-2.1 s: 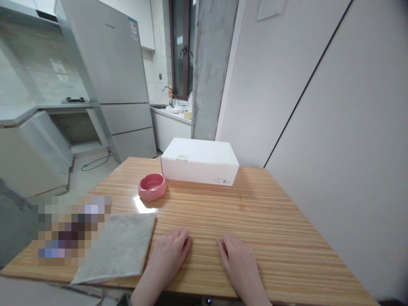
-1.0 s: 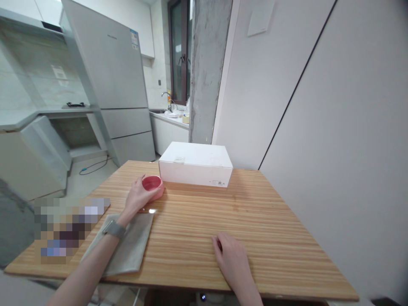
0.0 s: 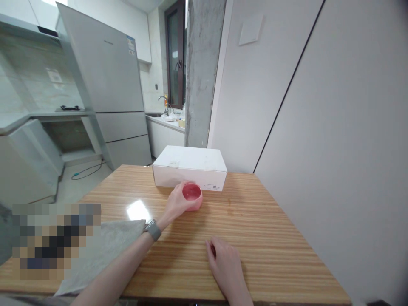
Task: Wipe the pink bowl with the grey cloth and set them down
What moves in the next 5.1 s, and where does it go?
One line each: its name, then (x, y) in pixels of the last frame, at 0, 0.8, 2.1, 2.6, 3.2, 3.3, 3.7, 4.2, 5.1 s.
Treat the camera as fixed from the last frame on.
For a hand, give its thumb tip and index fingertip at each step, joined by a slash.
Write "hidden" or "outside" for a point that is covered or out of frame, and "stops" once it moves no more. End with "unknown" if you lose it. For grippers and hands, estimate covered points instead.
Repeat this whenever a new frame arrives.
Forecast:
pink bowl: (191, 196) (187, 197) (190, 197) (199, 199) (187, 208) (185, 205) (189, 203) (189, 213) (190, 220)
grey cloth: (105, 252) (105, 252) (229, 218) (212, 193) (194, 199) (194, 199) (200, 198) (198, 205) (198, 210)
left hand: (199, 199)/(194, 185) (134, 268)/(130, 257) (194, 207)/(186, 183) (203, 209)/(193, 181) (184, 189)/(194, 191) (185, 192)/(187, 190) (186, 191)/(192, 192) (190, 193)/(196, 192) (194, 204)/(194, 213)
right hand: (208, 242)/(210, 255) (212, 252)/(218, 270) (238, 210)/(236, 207) (216, 192)/(209, 190) (195, 221)/(187, 206) (191, 213)/(185, 200) (194, 216)/(189, 201) (196, 229)/(189, 212) (198, 232)/(190, 218)

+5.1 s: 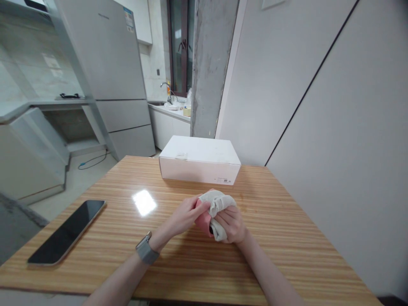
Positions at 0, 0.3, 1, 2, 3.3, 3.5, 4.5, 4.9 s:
pink bowl: (205, 218) (214, 200) (214, 203) (204, 213) (215, 203) (214, 203) (209, 205) (207, 211)
grey cloth: (217, 211) (230, 199) (230, 198) (218, 205) (232, 199) (222, 206) (226, 203) (225, 207)
left hand: (209, 201)/(208, 211) (218, 216)/(218, 197) (216, 210)/(219, 198) (203, 193)/(209, 198) (213, 205)/(213, 197) unknown
right hand: (213, 231)/(204, 216) (223, 213)/(215, 212) (225, 211)/(217, 210) (213, 221)/(204, 216) (227, 206)/(220, 212) (217, 216)/(212, 222) (220, 212)/(217, 221) (220, 221)/(213, 225)

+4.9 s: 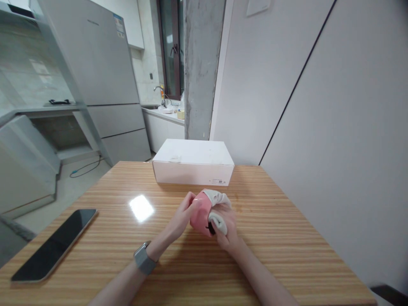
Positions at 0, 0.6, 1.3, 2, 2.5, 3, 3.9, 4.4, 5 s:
pink bowl: (201, 213) (204, 200) (203, 203) (214, 202) (211, 207) (208, 203) (205, 202) (210, 211) (208, 207)
grey cloth: (218, 208) (224, 203) (223, 202) (230, 202) (227, 201) (226, 198) (221, 196) (220, 193) (220, 191)
left hand: (202, 200)/(202, 203) (207, 216)/(204, 190) (191, 189)/(202, 188) (196, 204)/(198, 203) (210, 227)/(205, 188) (212, 221)/(201, 184) (214, 223)/(196, 183) (214, 229)/(203, 187) (212, 224)/(203, 186)
right hand: (214, 222)/(207, 227) (219, 201)/(215, 207) (222, 191)/(214, 186) (233, 189)/(226, 189) (227, 191)/(220, 191) (224, 193)/(219, 186) (219, 197)/(215, 188) (225, 191)/(217, 192) (225, 193)/(218, 190)

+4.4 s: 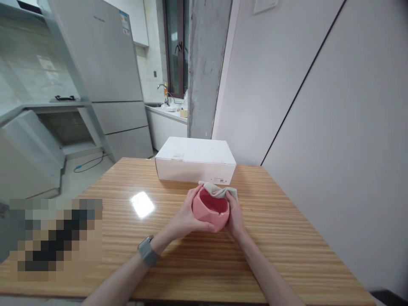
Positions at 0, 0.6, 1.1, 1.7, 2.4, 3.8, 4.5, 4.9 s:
pink bowl: (211, 208) (209, 205) (212, 201) (200, 196) (207, 199) (215, 203) (260, 198) (269, 203)
grey cloth: (221, 191) (221, 190) (225, 190) (215, 211) (224, 191) (281, 258) (284, 253) (284, 253)
left hand: (214, 227)/(204, 185) (213, 221)/(204, 184) (212, 212)/(204, 182) (209, 211)/(190, 177) (215, 216)/(197, 183) (210, 195)/(218, 196) (274, 215)/(259, 183) (281, 221)/(268, 188)
right hand: (226, 190)/(218, 190) (226, 191)/(218, 189) (231, 191)/(222, 187) (219, 189)/(206, 188) (229, 192)/(217, 184) (291, 227)/(286, 223) (295, 235)/(286, 223) (296, 233)/(287, 221)

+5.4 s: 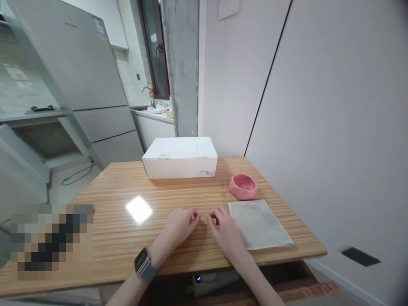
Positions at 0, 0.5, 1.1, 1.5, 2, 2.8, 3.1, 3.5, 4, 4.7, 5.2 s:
pink bowl: (243, 187) (243, 187) (243, 187) (243, 187) (243, 187) (243, 187) (243, 187) (243, 187) (244, 187) (149, 187) (148, 187)
left hand: (198, 214)/(196, 219) (179, 224)/(176, 233) (179, 224)/(176, 232) (178, 224)/(175, 233) (179, 224)/(176, 232) (179, 224)/(175, 232) (179, 224)/(176, 232) (230, 198)/(227, 184) (256, 195)/(242, 171) (157, 188)/(146, 174) (160, 186)/(155, 175)
right hand: (210, 216)/(209, 220) (201, 224)/(203, 232) (201, 224)/(203, 233) (200, 224)/(203, 234) (200, 224)/(203, 233) (201, 225)/(203, 234) (201, 225)/(203, 233) (205, 227)/(205, 235) (208, 230)/(204, 232) (203, 222)/(204, 234) (263, 210)/(266, 209)

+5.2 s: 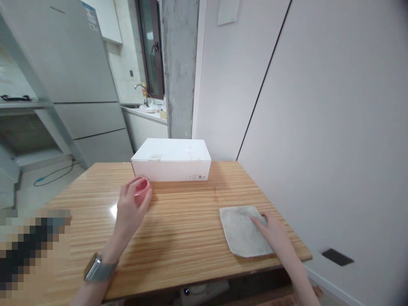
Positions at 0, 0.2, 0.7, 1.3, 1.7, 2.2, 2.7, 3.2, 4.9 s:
pink bowl: (140, 190) (140, 190) (140, 190) (140, 190) (140, 190) (140, 190) (140, 190) (140, 190) (171, 183)
grey cloth: (244, 230) (230, 228) (131, 246) (88, 249) stops
left hand: (149, 191)/(145, 179) (179, 212)/(169, 189) (127, 230)/(121, 211) (156, 231)/(157, 226) (167, 236)/(165, 247) (167, 236)/(165, 247) (167, 236)/(164, 247) (166, 236)/(164, 246) (177, 188)/(169, 172)
right hand: (255, 216)/(258, 215) (240, 217)/(240, 214) (196, 222)/(199, 213) (200, 230)/(201, 239) stops

